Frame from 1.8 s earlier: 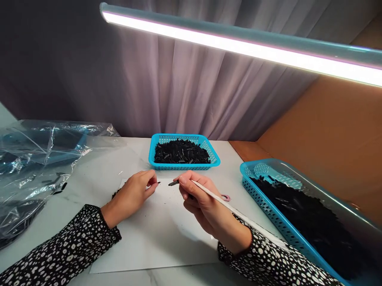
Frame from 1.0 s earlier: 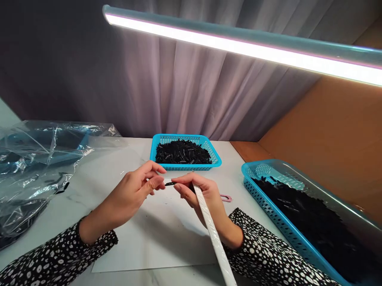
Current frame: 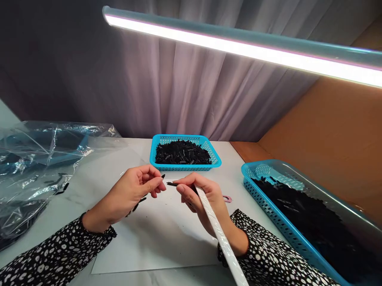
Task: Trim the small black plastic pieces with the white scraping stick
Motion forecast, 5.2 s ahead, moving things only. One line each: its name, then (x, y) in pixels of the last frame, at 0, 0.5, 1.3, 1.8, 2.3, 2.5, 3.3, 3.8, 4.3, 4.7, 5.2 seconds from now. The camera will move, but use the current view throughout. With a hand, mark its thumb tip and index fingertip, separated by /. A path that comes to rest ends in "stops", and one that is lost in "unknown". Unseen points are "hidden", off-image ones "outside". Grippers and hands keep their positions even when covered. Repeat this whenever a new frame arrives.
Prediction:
white scraping stick: (218, 230) (216, 230) (229, 224) (251, 200) (216, 231) (220, 229) (246, 197) (213, 233) (224, 218) (231, 206) (194, 215)
handful of small black plastic pieces: (194, 189) (195, 190) (191, 200) (199, 194) (193, 192) (194, 189) (198, 194) hidden hidden hidden hidden
small black plastic piece: hidden hidden (165, 178) (166, 179) (171, 189) hidden hidden hidden hidden hidden hidden
left hand: (165, 177)/(160, 184) (166, 178)/(162, 177) (164, 175)/(161, 171) (162, 176)/(159, 171) (165, 187)/(169, 182) (161, 187)/(172, 192) (165, 179)/(170, 177) (168, 187)/(172, 172) (138, 205)/(145, 191) (142, 194)/(142, 199) (155, 194)/(154, 199)
right hand: (175, 185)/(175, 188) (176, 186)/(175, 186) (180, 178)/(182, 193) (191, 173)/(190, 188) (174, 191)/(172, 189) (175, 186)/(175, 191) (190, 173)/(192, 186) (172, 189)/(169, 187) (177, 179)/(178, 185) (182, 174)/(188, 186) (168, 185)/(172, 193)

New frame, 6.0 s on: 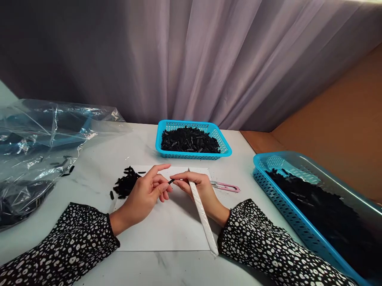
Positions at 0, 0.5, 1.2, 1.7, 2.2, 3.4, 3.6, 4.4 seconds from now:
white scraping stick: (202, 213) (213, 205) (214, 203) (229, 186) (209, 210) (230, 201) (230, 202) (221, 220)
small black plastic piece: hidden hidden (167, 177) (168, 178) (172, 183) hidden hidden hidden
left hand: (168, 181)/(171, 167) (166, 190)/(165, 195) (167, 182)/(164, 180) (166, 182)/(163, 178) (167, 181)/(167, 178) (173, 176)/(177, 174) (177, 179)/(179, 180) (183, 182)/(182, 193)
right hand: (175, 181)/(169, 179) (179, 176)/(182, 184) (179, 177)/(177, 177) (190, 172)/(189, 178) (177, 179)/(172, 182) (192, 168)/(189, 177) (191, 168)/(187, 177) (184, 177)/(191, 190)

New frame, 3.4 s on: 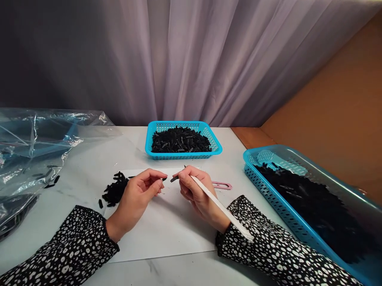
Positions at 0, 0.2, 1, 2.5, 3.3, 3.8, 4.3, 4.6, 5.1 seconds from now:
white scraping stick: (218, 203) (218, 205) (209, 224) (209, 221) (226, 193) (198, 224) (205, 221) (211, 214) (228, 196)
left hand: (162, 180)/(166, 179) (165, 184)/(168, 184) (171, 187)/(170, 199) (134, 185)/(139, 188) (155, 176)/(151, 181) (165, 182)/(160, 180) (155, 182)/(161, 177) (155, 183)/(159, 178) (160, 185)/(160, 177)
right hand: (179, 172)/(177, 181) (177, 172)/(176, 181) (171, 182)/(180, 194) (172, 177)/(170, 182) (180, 171)/(181, 184) (164, 186)/(160, 187) (170, 178)/(171, 186) (174, 176)/(179, 188) (181, 170)/(179, 184)

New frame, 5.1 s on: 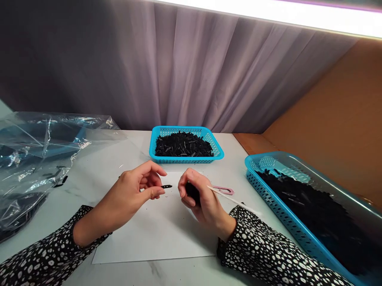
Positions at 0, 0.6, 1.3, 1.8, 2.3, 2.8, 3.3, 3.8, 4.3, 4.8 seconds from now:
white scraping stick: (230, 199) (211, 217) (214, 202) (210, 210) (203, 229) (210, 226) (214, 225) (218, 214) (216, 226) (210, 231)
handful of small black plastic pieces: (193, 192) (186, 186) hidden hidden (185, 191) (190, 187) (189, 188) (189, 188) (189, 189) (186, 192)
left hand: (164, 187)/(165, 179) (149, 187)/(154, 185) (140, 184)/(137, 189) (160, 177)/(163, 176) (162, 189)/(171, 171) (156, 178)/(160, 160) (164, 175)/(164, 176) (163, 176)/(168, 178) (162, 177)/(165, 175) (172, 188)/(169, 191)
right hand: (185, 173)/(183, 186) (171, 186)/(171, 187) (174, 184)/(179, 189) (173, 180)/(172, 186) (169, 190)/(164, 186) (174, 185)/(170, 182) (176, 183)/(173, 185) (179, 178)/(181, 188) (176, 184)/(177, 192) (172, 189)/(173, 196)

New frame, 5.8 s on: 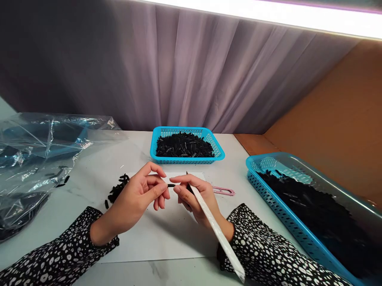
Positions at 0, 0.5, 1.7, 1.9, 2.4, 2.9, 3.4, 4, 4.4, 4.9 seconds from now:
white scraping stick: (214, 225) (214, 224) (207, 223) (206, 225) (212, 222) (220, 211) (208, 227) (207, 231) (216, 219) (223, 199)
handful of small black plastic pieces: (189, 188) (189, 187) (187, 188) (187, 188) (188, 187) (188, 197) (187, 190) (187, 190) (188, 191) (190, 193)
small black plastic piece: hidden hidden hidden hidden (150, 182) (165, 175) (168, 188) (167, 189) hidden hidden
small black plastic piece: hidden hidden hidden hidden hidden hidden hidden (143, 187) (148, 189) (164, 185)
left hand: (169, 180)/(164, 179) (164, 177)/(162, 181) (166, 183)/(167, 177) (166, 182)/(168, 177) (148, 182)/(148, 186) (164, 176)/(163, 178) (166, 185)/(165, 179) (137, 199)/(147, 193) (141, 190)/(148, 196) (163, 186)/(158, 184)
right hand: (173, 187)/(170, 184) (174, 183)/(173, 188) (172, 186)/(169, 181) (173, 186)/(169, 184) (175, 182)/(173, 184) (182, 178)/(183, 190) (171, 188)/(169, 185) (170, 190)/(168, 190) (175, 181)/(175, 189) (184, 174)/(182, 185)

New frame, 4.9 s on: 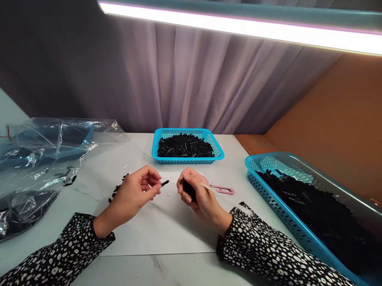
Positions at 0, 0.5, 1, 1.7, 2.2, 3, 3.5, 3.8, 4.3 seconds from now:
white scraping stick: (220, 195) (205, 221) (211, 210) (212, 216) (210, 221) (222, 200) (194, 223) (196, 226) (213, 214)
left hand: (164, 184)/(160, 182) (166, 185)/(160, 181) (165, 180)/(163, 176) (167, 181)/(162, 178) (133, 193)/(139, 193) (160, 180)/(157, 185) (170, 181)/(167, 195) (170, 184)/(170, 195) (165, 175)/(160, 186)
right hand: (183, 172)/(182, 182) (171, 188)/(168, 186) (175, 179)/(178, 188) (173, 185)/(172, 183) (172, 185)/(171, 183) (182, 176)/(182, 185) (169, 190)/(166, 186) (172, 189)/(168, 188) (176, 180)/(179, 190)

